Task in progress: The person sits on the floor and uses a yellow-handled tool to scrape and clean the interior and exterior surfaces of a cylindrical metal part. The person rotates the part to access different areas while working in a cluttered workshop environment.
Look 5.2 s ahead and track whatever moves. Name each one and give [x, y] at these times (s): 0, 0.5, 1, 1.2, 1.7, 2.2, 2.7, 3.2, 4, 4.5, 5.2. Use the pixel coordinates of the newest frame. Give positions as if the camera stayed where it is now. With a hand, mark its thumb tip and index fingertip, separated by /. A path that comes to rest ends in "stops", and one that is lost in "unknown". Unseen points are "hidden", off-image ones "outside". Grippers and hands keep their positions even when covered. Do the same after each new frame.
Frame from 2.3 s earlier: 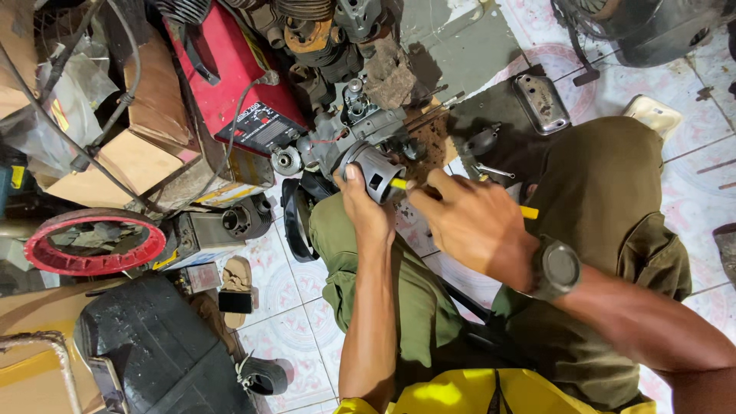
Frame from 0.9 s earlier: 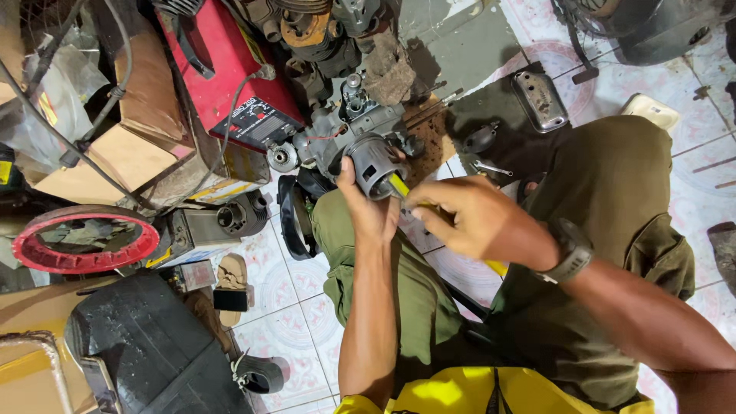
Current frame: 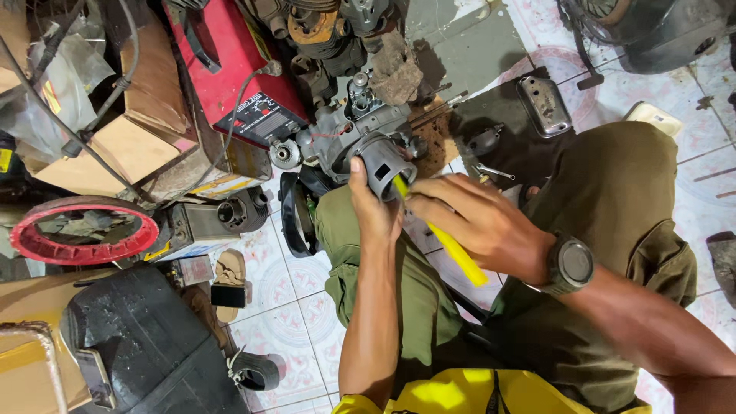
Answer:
long yellow-handled scraping tool: [438, 230] [424, 240] [424, 225] [427, 220] [422, 226] [425, 219] [422, 216] [422, 223] [420, 214] [420, 222] [423, 216]
left hand: [357, 161]/[385, 145] [350, 159]/[392, 147] [365, 161]/[409, 148] [360, 157]/[406, 145] [356, 159]/[402, 147] [364, 161]/[410, 147] [363, 163]/[409, 149] [360, 161]/[404, 146] [365, 161]/[408, 145] [359, 163]/[402, 147] [365, 160]/[408, 148]
right hand: [424, 219]/[406, 208] [408, 233]/[398, 213] [415, 208]/[401, 197] [414, 210]/[400, 195] [415, 220]/[399, 212] [421, 204]/[403, 197] [420, 202]/[400, 193] [420, 213]/[399, 203] [419, 201]/[400, 190] [414, 213]/[395, 202] [422, 207]/[399, 195]

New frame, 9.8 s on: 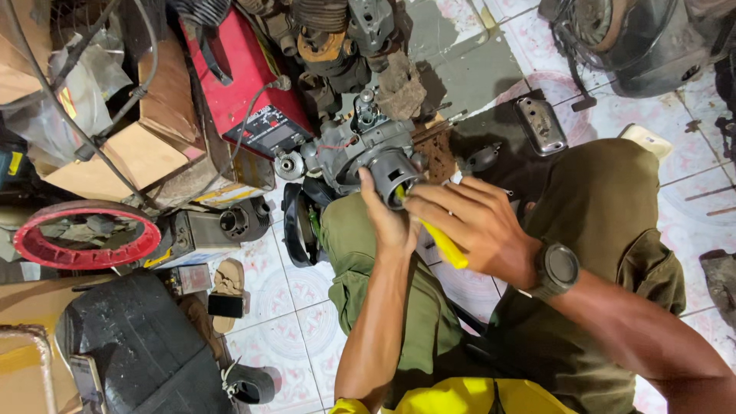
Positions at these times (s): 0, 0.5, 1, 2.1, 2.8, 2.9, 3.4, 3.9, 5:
gray metal piston: [392, 177] [391, 177] [399, 177] [393, 174] [394, 175] [394, 176] [394, 177] [387, 183] [352, 208]
long yellow-handled scraping tool: [429, 227] [433, 225] [436, 217] [432, 221] [458, 207] [492, 189] [492, 193] [426, 220] [393, 239]
left hand: [362, 175]/[404, 159] [359, 171]/[404, 155] [365, 170]/[403, 159] [363, 169]/[394, 159] [366, 160]/[397, 158] [363, 159]/[400, 159] [366, 167]/[393, 160] [361, 172]/[389, 166] [321, 201]/[346, 186]
right hand: [427, 222]/[407, 207] [425, 219]/[408, 210] [435, 211]/[413, 200] [425, 210]/[416, 210] [449, 205]/[427, 201] [460, 185]/[449, 179] [460, 189]/[452, 186] [409, 209]/[401, 212] [367, 238]/[367, 224]

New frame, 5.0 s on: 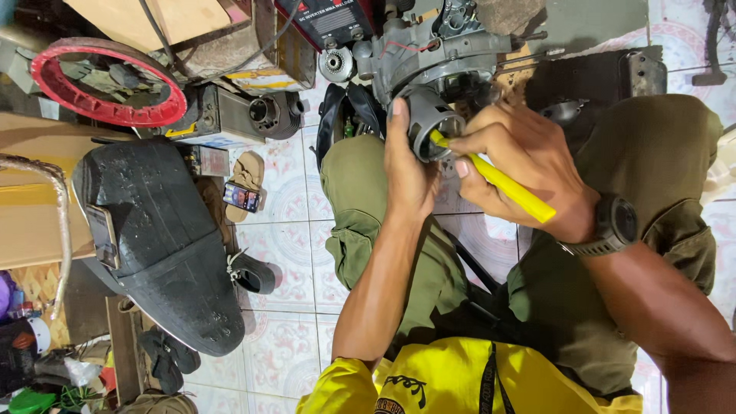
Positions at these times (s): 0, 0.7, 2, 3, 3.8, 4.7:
gray metal piston: [430, 124] [436, 126] [437, 123] [443, 131] stops
long yellow-handled scraping tool: [489, 174] [505, 177] [563, 174] [557, 196] [543, 216] [530, 224]
left hand: [398, 105]/[430, 96] [406, 104]/[441, 96] [406, 106]/[436, 97] [409, 116]/[463, 113] [403, 122]/[431, 92] [408, 124]/[429, 95]
right hand: [458, 162]/[461, 146] [470, 165]/[465, 152] [531, 159]/[519, 155] [524, 186]/[506, 174] [517, 194]/[501, 188] [500, 201]/[492, 194]

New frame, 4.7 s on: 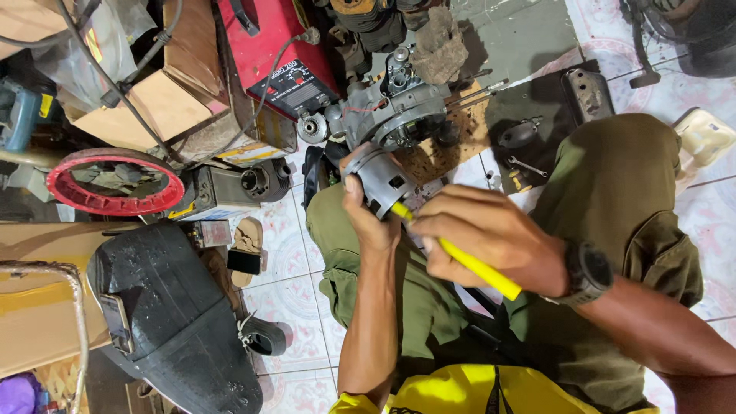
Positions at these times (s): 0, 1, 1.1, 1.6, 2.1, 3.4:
gray metal piston: [382, 181] [384, 183] [389, 184] [379, 180] [375, 181] [366, 183]
long yellow-handled scraping tool: [453, 250] [467, 262] [455, 265] [451, 256] [451, 249] [523, 251]
left hand: [351, 180]/[368, 152] [353, 180]/[384, 146] [357, 179]/[387, 145] [351, 180]/[370, 148] [345, 182]/[361, 146] [334, 186]/[359, 148]
right hand: [425, 234]/[416, 231] [441, 240]/[434, 229] [432, 246]/[425, 239] [426, 241]/[417, 233] [427, 231]/[422, 236] [495, 237]/[476, 228]

